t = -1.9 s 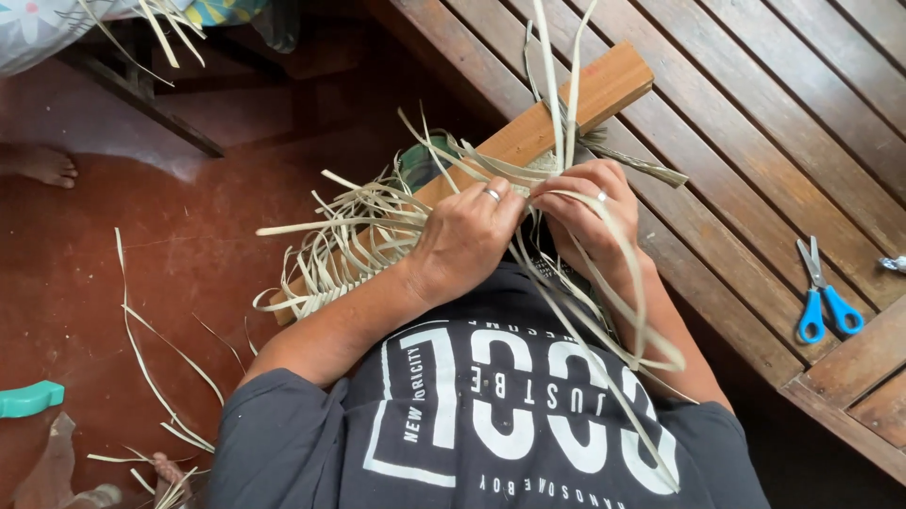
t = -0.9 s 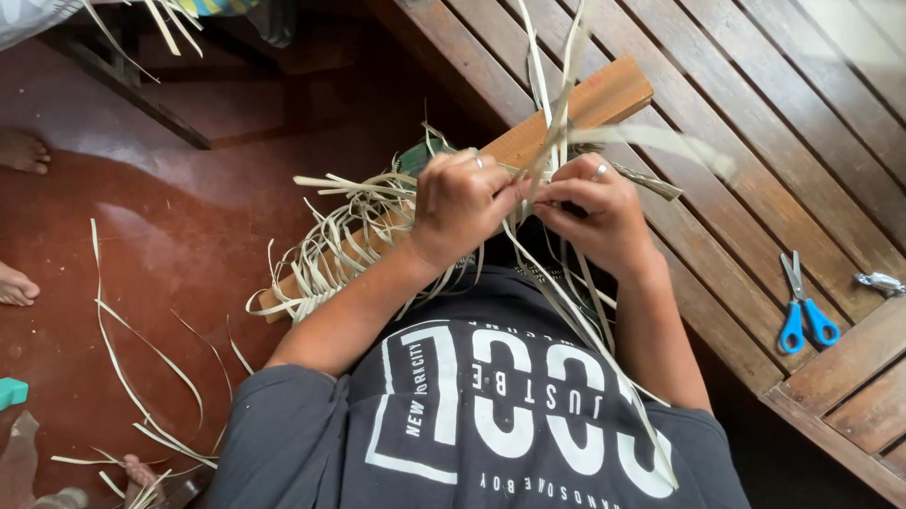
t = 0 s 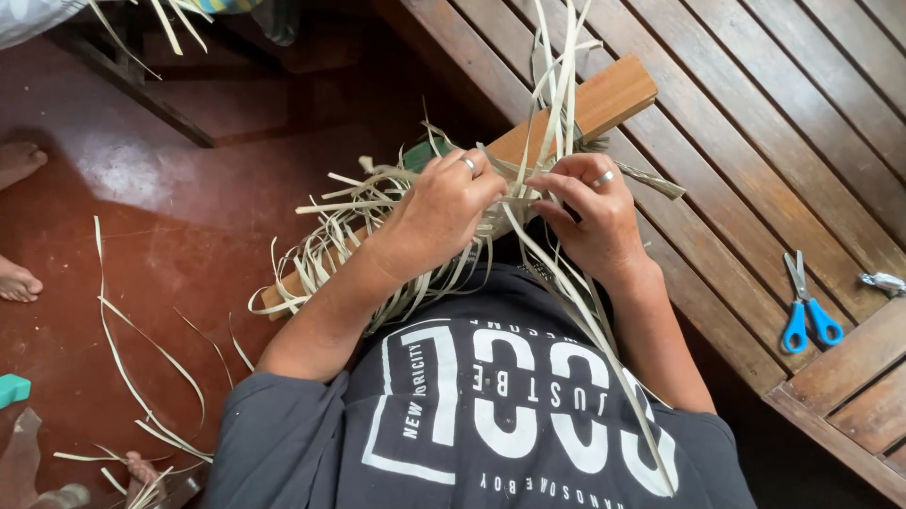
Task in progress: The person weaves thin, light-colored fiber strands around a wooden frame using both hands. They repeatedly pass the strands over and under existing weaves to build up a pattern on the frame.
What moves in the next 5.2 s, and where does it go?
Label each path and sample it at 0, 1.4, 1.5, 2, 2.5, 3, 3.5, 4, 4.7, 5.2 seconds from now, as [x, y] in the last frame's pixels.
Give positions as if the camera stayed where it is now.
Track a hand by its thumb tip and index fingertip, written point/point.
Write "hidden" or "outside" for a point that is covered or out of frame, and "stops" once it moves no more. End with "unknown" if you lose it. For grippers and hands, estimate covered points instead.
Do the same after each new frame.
left hand: [494, 192]/[494, 198] [494, 208]/[481, 220] [492, 198]/[485, 214] [501, 216]/[491, 220] [501, 211]/[490, 222] [494, 210]/[501, 216] [501, 218]/[505, 219] [506, 217]/[502, 218] [508, 223]/[519, 222] [511, 217]/[504, 219]
right hand: [532, 197]/[531, 177] [518, 213]/[516, 211] [522, 210]/[518, 208] [522, 214]/[520, 219] [517, 217]/[514, 220] [515, 211]/[520, 201] [542, 250]/[551, 227] [522, 211]/[529, 207] [513, 217]/[522, 218] [521, 246]/[521, 258]

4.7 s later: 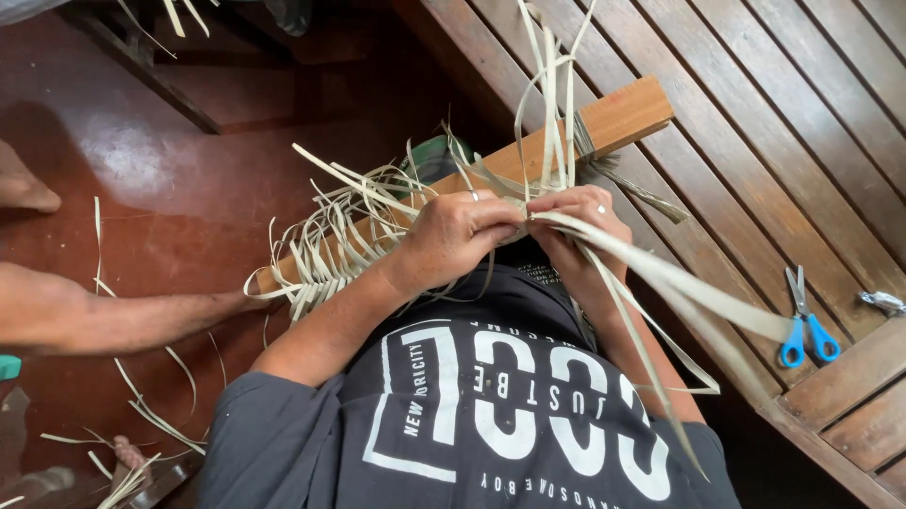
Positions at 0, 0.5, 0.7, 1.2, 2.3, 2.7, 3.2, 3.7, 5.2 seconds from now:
woven pale fiber strands: [394, 235] [391, 235] [399, 236] [400, 238] [404, 233] [404, 234] [398, 221] [411, 228] [393, 231]
left hand: [518, 224]/[529, 224] [520, 218]/[513, 220] [526, 225]/[519, 226] [527, 229]/[517, 232] [523, 215]/[521, 218] [517, 210]/[521, 216] [526, 212]/[528, 211] [519, 213]/[529, 215] [568, 210]/[574, 202]
right hand: [524, 218]/[533, 220] [530, 247]/[530, 259] [541, 234]/[538, 235] [542, 221]/[543, 219] [551, 236]/[544, 237] [547, 208]/[557, 197] [534, 237]/[544, 236] [564, 196]/[568, 199] [533, 182]/[534, 162]

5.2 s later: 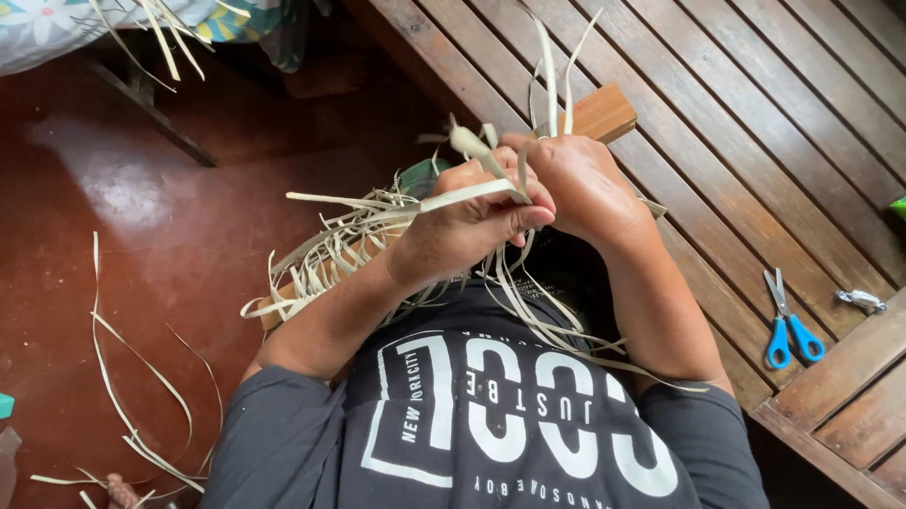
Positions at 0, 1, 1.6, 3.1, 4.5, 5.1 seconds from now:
woven pale fiber strands: [386, 240] [441, 240] [382, 249] [414, 284] [376, 246] [384, 252]
left hand: [549, 213]/[553, 205] [459, 132]/[440, 102] [504, 187]/[513, 186] [481, 221]/[486, 220] [496, 230]/[493, 237] [517, 232]/[501, 239]
right hand: [518, 192]/[518, 174] [524, 201]/[533, 183] [525, 177]/[526, 171] [519, 304]/[533, 293] [516, 233]/[523, 238] [522, 224]/[531, 222]

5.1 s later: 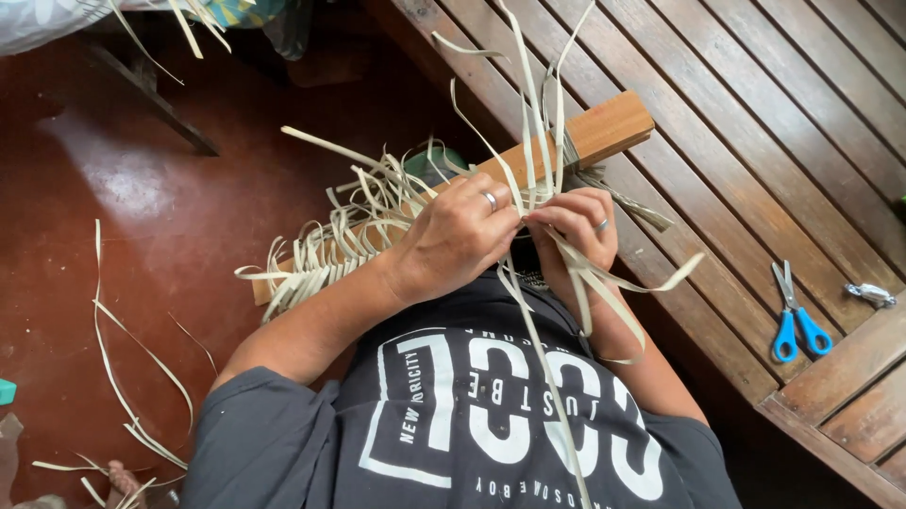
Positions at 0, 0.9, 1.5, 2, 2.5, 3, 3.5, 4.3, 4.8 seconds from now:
wooden bar frame: [505, 171] [505, 171] [573, 101] [593, 104] [593, 104] [559, 120] [592, 140] [602, 132] [602, 132]
woven pale fiber strands: [386, 240] [393, 230] [465, 225] [482, 198] [483, 186] [483, 205] [495, 228] [493, 232] [486, 264]
left hand: [521, 221]/[505, 228] [516, 218]/[512, 222] [579, 149]/[578, 158] [553, 127]/[550, 135] [559, 134]/[556, 149] [576, 160]/[579, 167] [587, 171]/[584, 179] [595, 163]/[577, 167] [584, 187]/[588, 186]
right hand: [527, 212]/[536, 210] [603, 203]/[610, 191] [663, 59]/[674, 44] [754, 146]/[767, 94] [838, 230]/[804, 224] [614, 89]/[648, 59] [653, 110]/[663, 90] [607, 189]/[602, 192] [629, 174]/[619, 177]

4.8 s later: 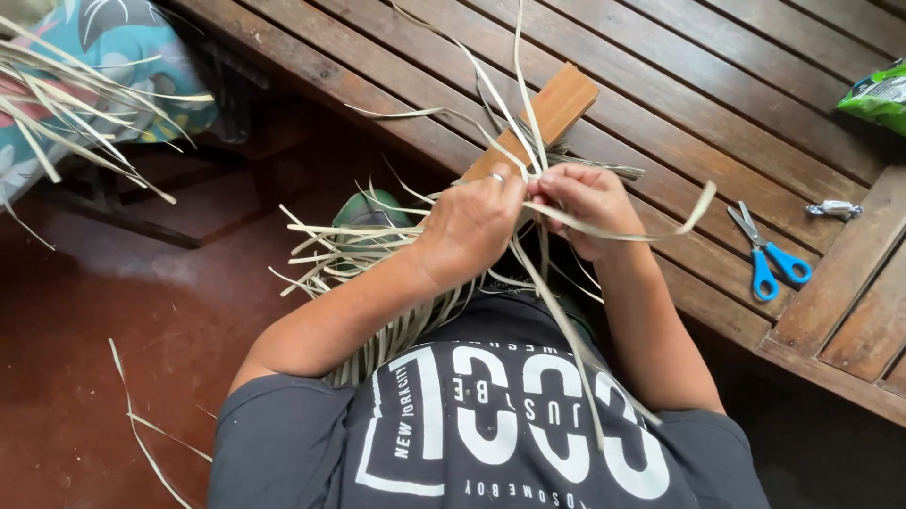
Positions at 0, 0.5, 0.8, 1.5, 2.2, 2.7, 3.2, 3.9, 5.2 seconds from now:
woven pale fiber strands: [439, 300] [438, 282] [439, 279] [441, 277] [441, 293] [442, 276] [437, 286] [438, 280] [439, 292]
left hand: [508, 202]/[510, 200] [517, 192]/[519, 188] [522, 211]/[517, 196] [520, 192]/[514, 195] [511, 194]/[515, 190] [529, 140]/[525, 147] [582, 162]/[572, 160] [568, 160]/[556, 161] [500, 197]/[482, 192]
right hand: [546, 177]/[539, 182] [525, 188]/[536, 176] [525, 167]/[535, 166] [537, 236]/[549, 225] [577, 182]/[576, 170] [516, 250]/[478, 268] [537, 156]/[543, 145] [524, 141]/[520, 133] [522, 194]/[527, 184]

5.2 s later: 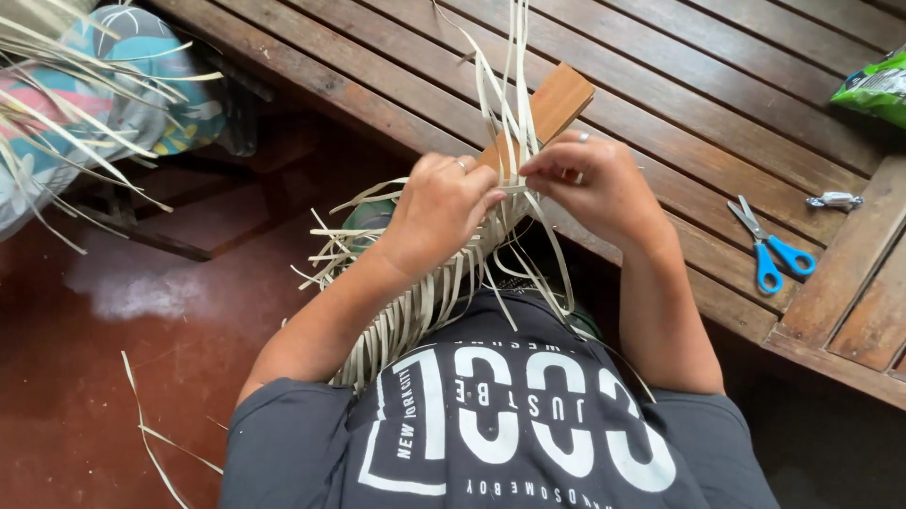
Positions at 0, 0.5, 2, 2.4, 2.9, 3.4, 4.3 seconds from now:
left hand: [501, 192]/[484, 187] [494, 198]/[483, 204] [496, 195]/[491, 207] [499, 195]/[490, 197] [513, 202]/[497, 203] [516, 198]/[504, 205] [520, 197]/[504, 198]
right hand: [522, 188]/[526, 177] [498, 210]/[513, 210] [510, 223]/[510, 220] [510, 227]/[522, 244] [550, 195]/[553, 187] [524, 195]/[538, 194] [513, 220]/[528, 248]

